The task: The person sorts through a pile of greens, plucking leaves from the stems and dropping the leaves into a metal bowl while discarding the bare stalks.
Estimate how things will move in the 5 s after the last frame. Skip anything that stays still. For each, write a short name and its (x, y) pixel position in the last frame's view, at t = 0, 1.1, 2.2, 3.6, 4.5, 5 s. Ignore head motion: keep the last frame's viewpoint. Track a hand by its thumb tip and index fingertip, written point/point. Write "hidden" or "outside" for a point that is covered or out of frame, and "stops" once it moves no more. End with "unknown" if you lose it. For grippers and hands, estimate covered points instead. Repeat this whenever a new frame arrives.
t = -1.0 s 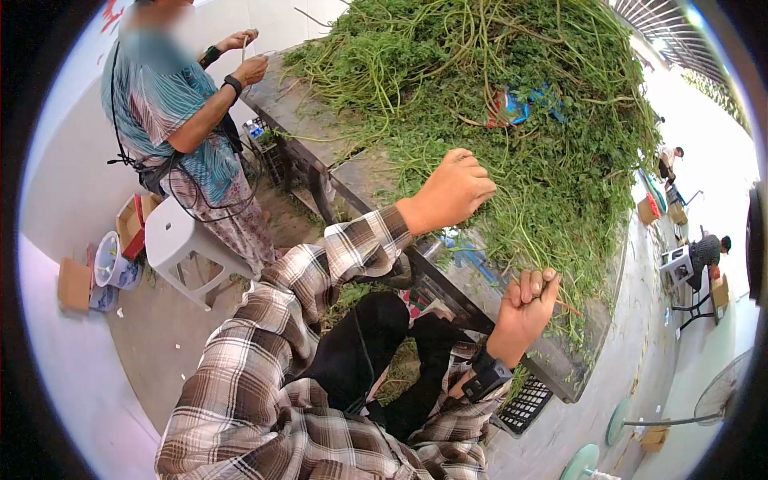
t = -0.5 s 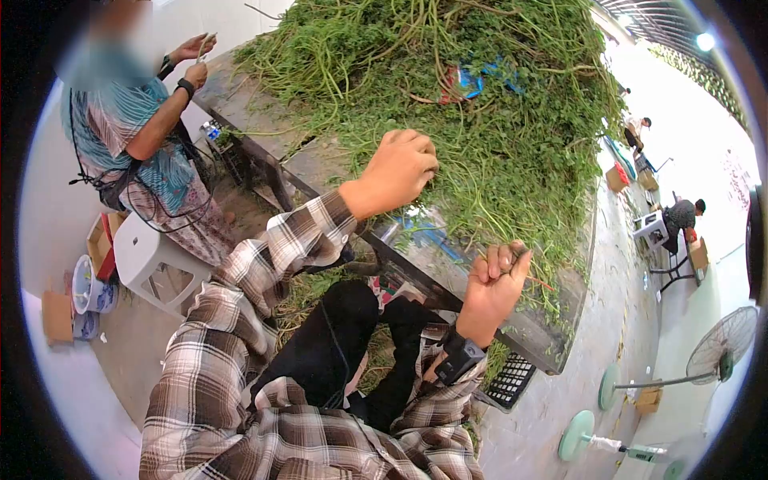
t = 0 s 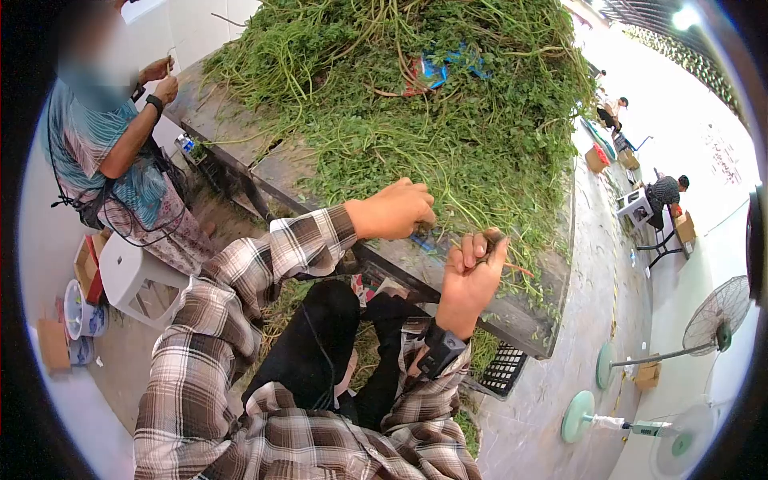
small bunch of thin green and reddish stems: (506, 262) (481, 242) (479, 246) (544, 281) (501, 255) (504, 253)
green plant stem: (451, 204) (489, 229) (442, 225) (342, 89) hidden hidden
curved green plant stem: hidden hidden hidden (351, 146) (387, 152) (386, 144)
left hand: (414, 226)/(427, 222) (444, 221)/(462, 215) (402, 199)/(415, 190) (329, 96)/(324, 96) (378, 164)/(378, 152) (370, 145)/(367, 138)
right hand: (510, 240)/(493, 234) (455, 222)/(456, 201) (472, 224)/(446, 240) (555, 264)/(536, 273) (508, 234)/(474, 230) (510, 237)/(475, 241)

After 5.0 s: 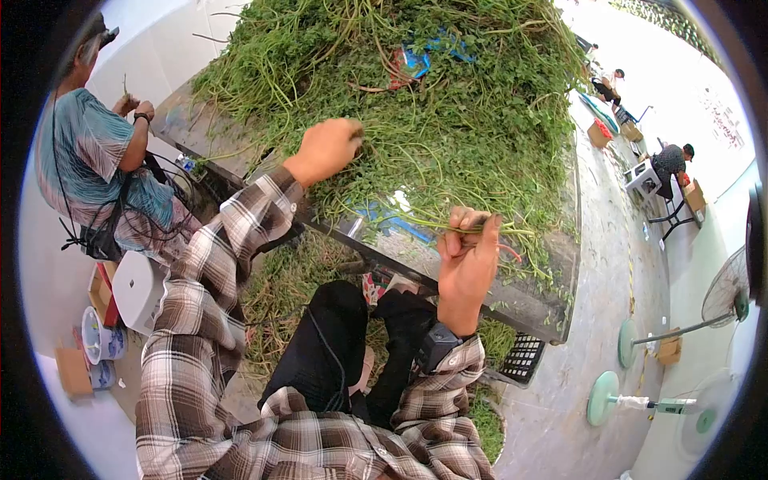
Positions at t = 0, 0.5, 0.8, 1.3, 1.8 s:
small bunch of thin green and reddish stems: (500, 238) (475, 228) (476, 226) (475, 235) (485, 240)
curved green plant stem: (374, 139) (452, 204) (465, 213) (453, 219) (433, 210)
left hand: (358, 142)/(354, 136) (413, 191)/(425, 179) (416, 216)/(436, 201) (413, 210)/(419, 200) (378, 190)/(390, 185)
right hand: (506, 219)/(469, 227) (454, 205)/(434, 213) (446, 206)/(438, 215) (456, 207)/(442, 211) (482, 215)/(462, 222)

